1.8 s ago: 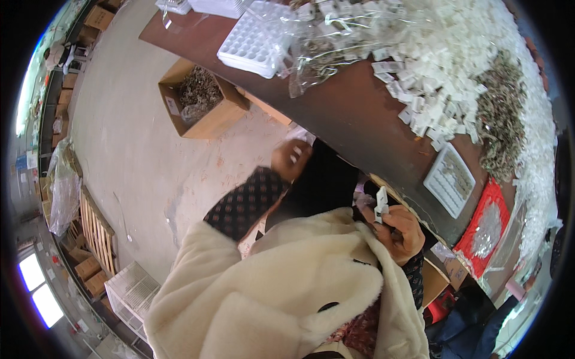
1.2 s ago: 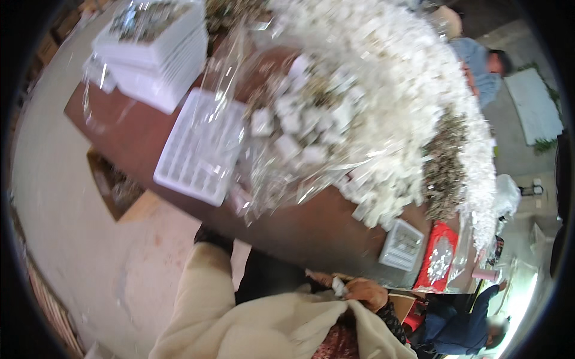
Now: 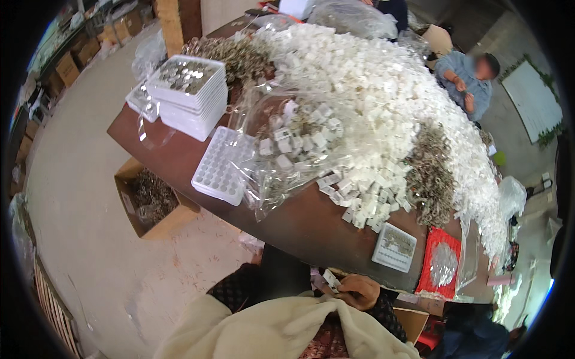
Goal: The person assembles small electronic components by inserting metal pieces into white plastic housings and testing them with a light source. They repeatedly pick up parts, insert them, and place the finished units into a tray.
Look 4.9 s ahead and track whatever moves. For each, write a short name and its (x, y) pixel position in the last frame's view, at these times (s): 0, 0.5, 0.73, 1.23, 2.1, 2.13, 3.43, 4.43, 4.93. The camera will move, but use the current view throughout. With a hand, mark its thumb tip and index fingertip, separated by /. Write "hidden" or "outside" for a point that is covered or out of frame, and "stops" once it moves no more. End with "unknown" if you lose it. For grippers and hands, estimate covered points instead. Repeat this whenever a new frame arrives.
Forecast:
white plastic battery housing with LED wire string: (332, 280) (321, 288) (328, 289) (337, 274) (353, 269) (353, 269) (381, 273) (337, 282) (331, 289)
left hand: (264, 258)/(265, 249) (260, 257)/(262, 249) (252, 263)/(254, 255) (240, 269)/(241, 260) (262, 272)/(263, 265) (262, 273)/(263, 265) (247, 276)/(249, 271) (310, 283)/(314, 272) (332, 296)/(328, 292)
right hand: (335, 294)/(340, 287) (328, 303)/(330, 296) (333, 301)/(334, 294) (342, 280)/(341, 276) (356, 277)/(355, 273) (357, 277)/(355, 272) (383, 278)/(384, 275) (339, 290)/(337, 285) (340, 300)/(337, 294)

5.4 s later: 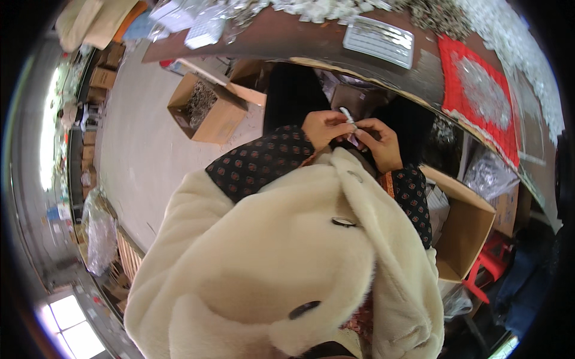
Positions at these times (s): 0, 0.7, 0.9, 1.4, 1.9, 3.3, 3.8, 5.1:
white plastic battery housing with LED wire string: (349, 118) (344, 66) (325, 65) (321, 54) (350, 58) (319, 65) (350, 50) (366, 45)
left hand: (350, 126)/(350, 124) (346, 85)/(339, 73) (321, 79)/(319, 69) (311, 59)/(316, 55) (339, 64)/(341, 58) (313, 79)/(311, 68) (343, 64)/(344, 55) (356, 56)/(361, 48)
right hand: (358, 132)/(356, 125) (354, 95)/(352, 79) (333, 94)/(333, 76) (331, 77)/(338, 58) (366, 73)/(367, 58) (326, 79)/(324, 70) (355, 66)/(350, 56) (380, 55)/(377, 44)

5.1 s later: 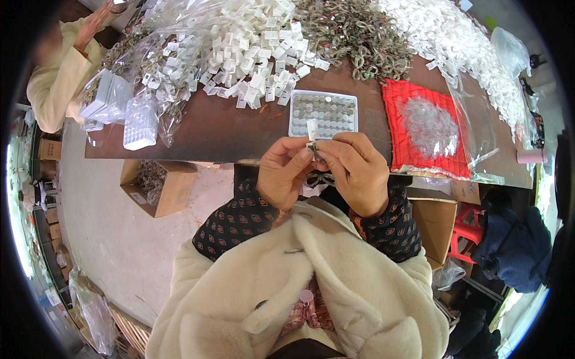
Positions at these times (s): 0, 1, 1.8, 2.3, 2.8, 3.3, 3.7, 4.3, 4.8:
white plastic battery housing with LED wire string: (313, 142) (311, 146) (307, 145) (306, 153) (311, 162) (300, 161) (300, 166) (320, 172) (314, 167)
left hand: (303, 153)/(307, 141) (300, 152)/(302, 144) (296, 152)/(299, 144) (295, 158)/(299, 149) (297, 163)/(304, 157) (288, 156)/(306, 144) (289, 160)/(306, 154) (309, 167)/(314, 166) (300, 165)/(307, 162)
right hand: (329, 154)/(326, 146) (354, 121)/(351, 111) (338, 136)/(334, 128) (320, 158)/(316, 149) (319, 145)/(313, 138) (311, 171)/(307, 163) (311, 178)/(309, 168) (389, 113)/(389, 107) (371, 92)/(375, 88)

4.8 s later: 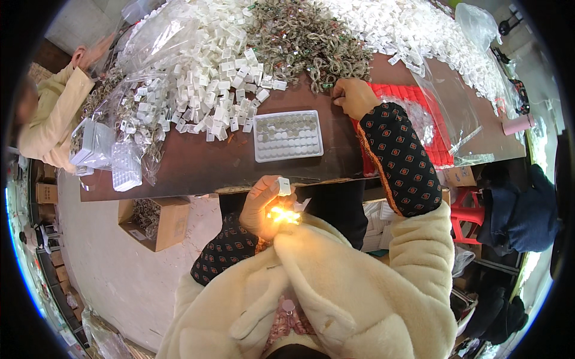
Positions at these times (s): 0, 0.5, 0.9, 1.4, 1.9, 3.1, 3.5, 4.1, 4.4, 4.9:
white plastic battery housing with LED wire string: (284, 187) (291, 185) (290, 179) (289, 191) (287, 192) (284, 206) (261, 194) (240, 186) (236, 177) hidden
empty white hinged plastic housing: hidden hidden hidden hidden hidden hidden hidden hidden (234, 103) (239, 165)
left hand: (270, 187)/(277, 183) (280, 183)/(285, 179) (276, 178)/(283, 168) (279, 189)/(280, 178) (279, 187)/(284, 176) (295, 198)/(293, 191) (274, 193)/(279, 183) (238, 187)/(242, 173) (229, 177)/(234, 163) (234, 173)/(248, 172)
right hand: (336, 101)/(339, 96) (340, 102)/(337, 95) (311, 170)/(295, 164) (304, 197)/(290, 176) (302, 189)/(301, 183) (310, 201)/(303, 193) (299, 186)/(296, 178) (231, 118)/(231, 104) (227, 109)/(229, 94) (257, 185)/(238, 176)

